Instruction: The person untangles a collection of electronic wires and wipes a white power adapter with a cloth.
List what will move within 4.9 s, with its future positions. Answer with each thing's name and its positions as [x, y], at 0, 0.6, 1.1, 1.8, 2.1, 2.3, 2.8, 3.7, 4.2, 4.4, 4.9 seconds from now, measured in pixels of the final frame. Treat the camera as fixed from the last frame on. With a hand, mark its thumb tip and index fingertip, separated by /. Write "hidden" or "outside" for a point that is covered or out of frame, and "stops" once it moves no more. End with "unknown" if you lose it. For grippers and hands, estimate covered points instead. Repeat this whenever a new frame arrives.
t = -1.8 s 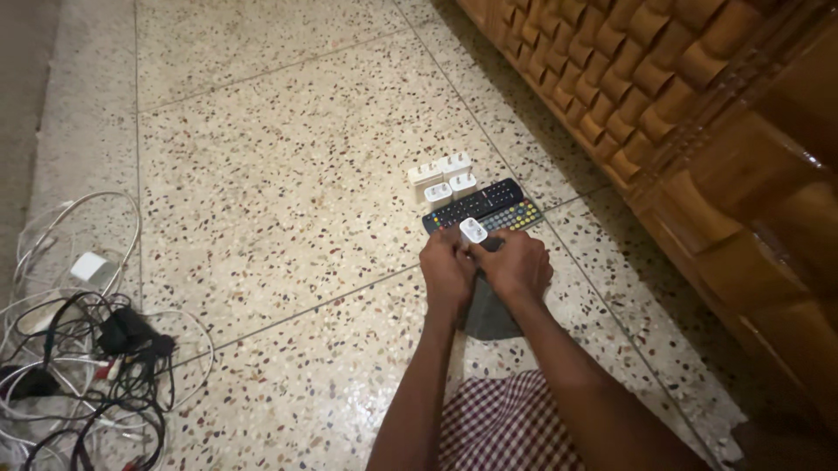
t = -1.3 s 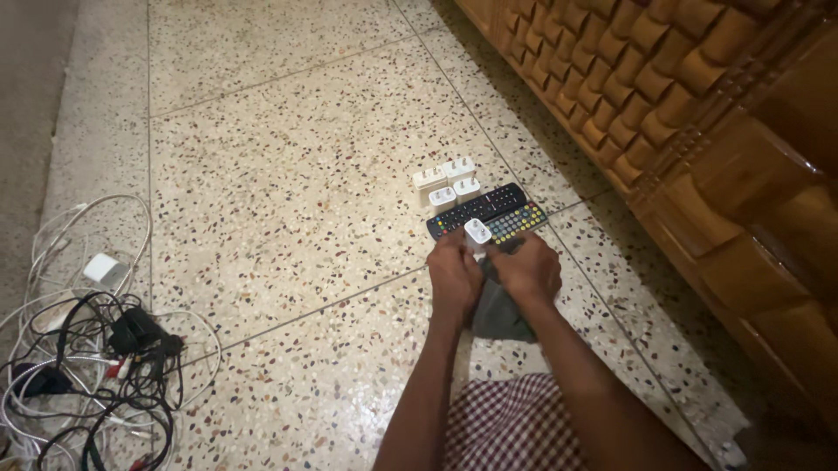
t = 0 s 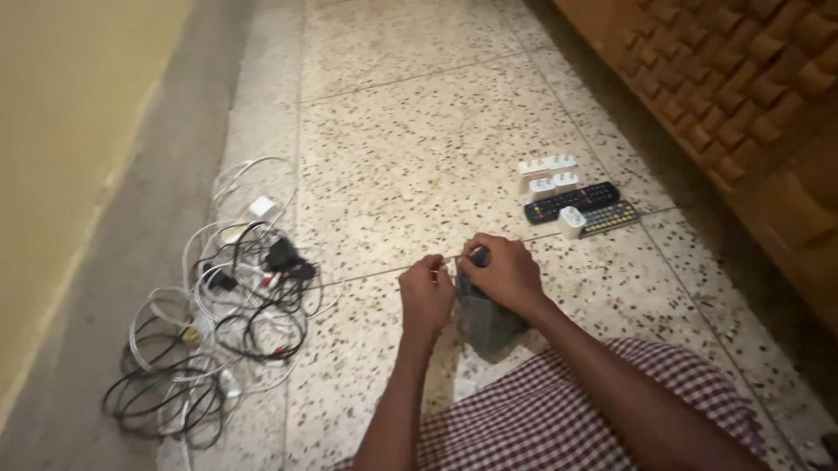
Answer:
white power adapter: [262, 207] [262, 207] [262, 207] [262, 207] [262, 207] [262, 207] [262, 207] [262, 207] [297, 206] [301, 207] [292, 216]
dark grey cloth: [487, 314] [363, 326] [337, 301] [313, 316] [329, 308] [342, 309] [343, 313] [322, 298] [326, 298] [330, 297] [323, 262]
small black charger plug: [220, 280] [220, 280] [220, 280] [238, 261] [246, 281] [255, 288] [260, 289] [254, 301] stops
tangle of black and white cables: [216, 311] [216, 311] [216, 311] [252, 307] [259, 310] [261, 315] [256, 314] stops
left hand: [443, 267]/[441, 257] [290, 306]/[293, 301] [263, 280]/[255, 274] [256, 270]/[250, 270] [251, 285]/[246, 280] [255, 292]/[251, 290] [249, 289]/[262, 284] [278, 256]/[260, 233] [291, 214]/[290, 202] [302, 218]/[288, 205] [297, 220]/[277, 202]
right hand: [459, 264]/[469, 257] [323, 291]/[332, 280] [300, 274]/[307, 254] [275, 288]/[273, 267] [294, 276]/[295, 258] [304, 276]/[307, 260] [309, 280]/[313, 272] [293, 260]/[298, 255] [300, 258]/[304, 256] [303, 259]/[307, 255] [310, 214]/[314, 217]

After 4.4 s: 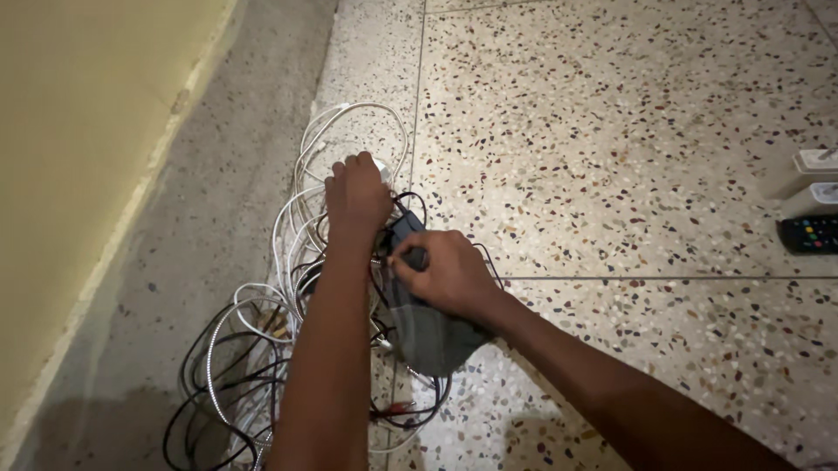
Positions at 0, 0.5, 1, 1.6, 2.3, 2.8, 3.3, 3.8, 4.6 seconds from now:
white power adapter: [381, 171] [375, 186] [364, 221] [398, 316] outside outside outside outside outside
dark grey cloth: [432, 330] [433, 282] [453, 329] [441, 396] outside outside outside outside outside
left hand: [383, 189]/[366, 169] [382, 196]/[355, 166] [383, 222]/[356, 197] [378, 268]/[369, 263] outside/[550, 427] outside/[572, 455] outside/[565, 462] outside outside
right hand: [397, 267]/[400, 258] [421, 203]/[423, 206] [418, 248]/[426, 203] [373, 306]/[403, 255] outside outside outside outside outside

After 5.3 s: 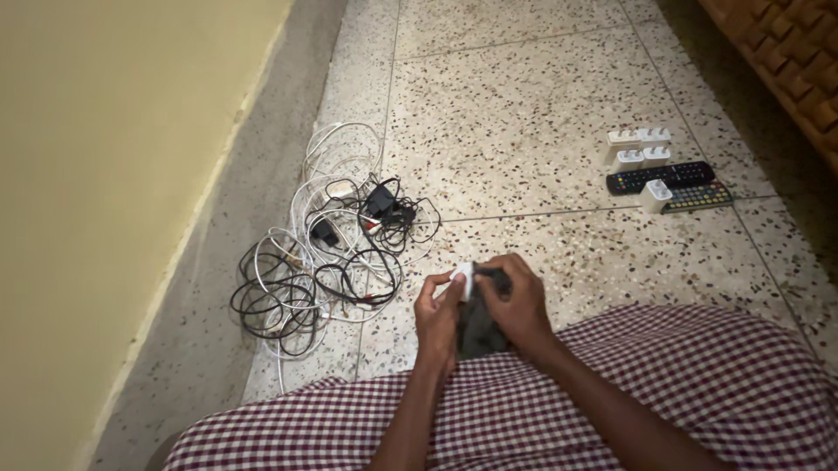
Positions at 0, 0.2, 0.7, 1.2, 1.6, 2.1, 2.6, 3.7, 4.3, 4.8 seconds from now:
left hand: [460, 279]/[459, 276] [457, 276]/[456, 275] [460, 278]/[459, 276] [456, 278]/[457, 276] [454, 281]/[460, 285] [458, 285]/[462, 279] [468, 287]/[473, 273] [472, 297]/[467, 280] [460, 291]/[453, 272] [470, 296]/[469, 273]
right hand: [481, 278]/[485, 271] [470, 298]/[473, 285] [482, 277]/[487, 269] [476, 296]/[479, 284] [476, 292]/[482, 280] [481, 280]/[484, 271] [491, 279]/[488, 276] [492, 282]/[490, 282] [484, 289]/[486, 283] [480, 293]/[484, 285]

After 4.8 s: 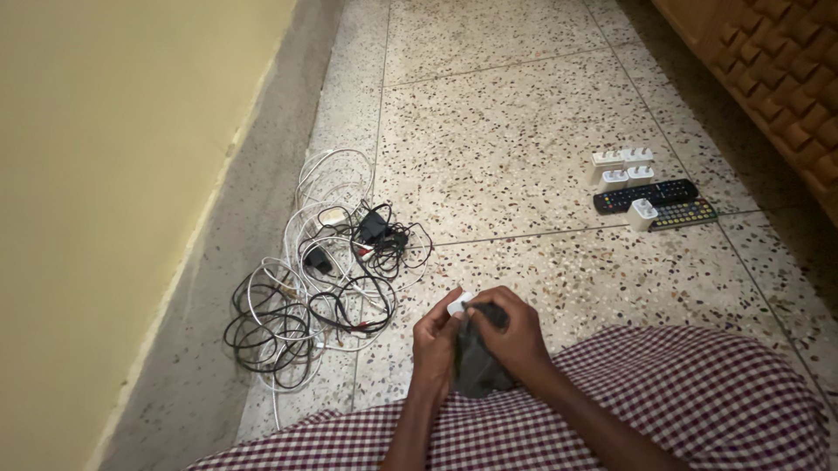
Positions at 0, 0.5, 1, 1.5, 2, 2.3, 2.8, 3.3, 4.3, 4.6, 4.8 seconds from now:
left hand: [464, 317]/[462, 293] [463, 317]/[462, 295] [455, 316]/[461, 297] [467, 319]/[463, 301] [456, 315]/[452, 306] [455, 311]/[454, 303] [455, 309]/[459, 298] [456, 310]/[463, 294] [454, 309]/[456, 295] [445, 305]/[448, 292] [455, 309]/[461, 294]
right hand: [473, 314]/[477, 306] [485, 302]/[486, 292] [473, 325]/[472, 311] [484, 306]/[487, 296] [469, 328]/[472, 310] [467, 329]/[466, 314] [475, 307]/[480, 299] [475, 303]/[479, 296] [477, 302]/[479, 297] [466, 320]/[469, 311] [481, 303]/[485, 295]

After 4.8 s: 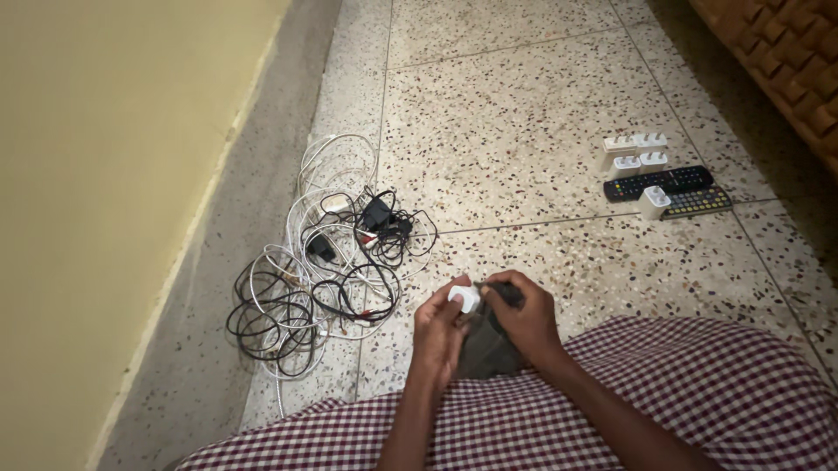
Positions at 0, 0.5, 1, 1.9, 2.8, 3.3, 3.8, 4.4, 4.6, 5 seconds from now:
left hand: [459, 298]/[465, 283] [453, 295]/[458, 288] [456, 297]/[461, 283] [454, 301]/[459, 284] [462, 301]/[468, 284] [462, 302]/[471, 285] [460, 302]/[468, 291] [475, 305]/[470, 286] [461, 298]/[463, 288] [462, 305]/[467, 290]
right hand: [486, 292]/[490, 284] [474, 312]/[471, 292] [480, 299]/[485, 290] [470, 315]/[473, 299] [485, 294]/[489, 283] [484, 300]/[492, 288] [469, 313]/[471, 297] [484, 302]/[489, 287] [476, 305]/[477, 290] [483, 305]/[482, 287]

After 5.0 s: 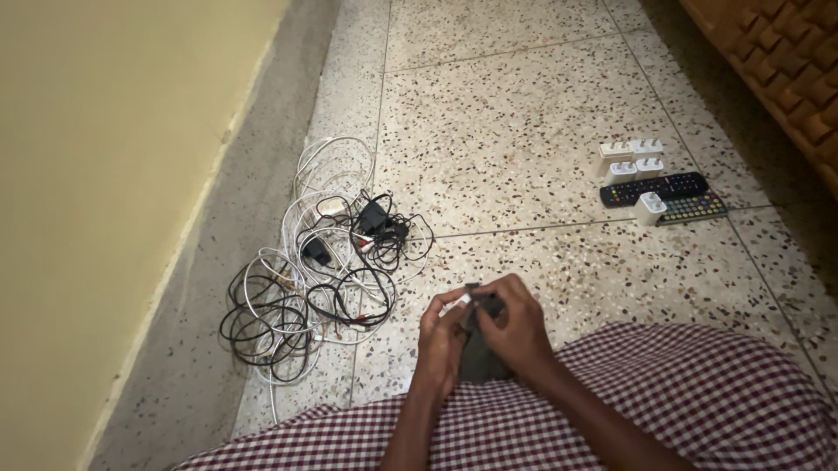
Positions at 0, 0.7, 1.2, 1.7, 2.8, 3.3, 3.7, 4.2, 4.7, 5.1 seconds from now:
dark grey cloth: [482, 343] [480, 349] [495, 346] [494, 336] [496, 344] [487, 339] [480, 336] [485, 337] [491, 326] [477, 322]
right hand: [483, 311]/[482, 293] [482, 308]/[486, 298] [491, 301]/[485, 293] [495, 302]/[490, 288] [491, 308]/[489, 296] [487, 315]/[494, 306] [483, 315]/[491, 295] [485, 310]/[495, 294] [500, 292]/[507, 277] [480, 326]/[464, 293]

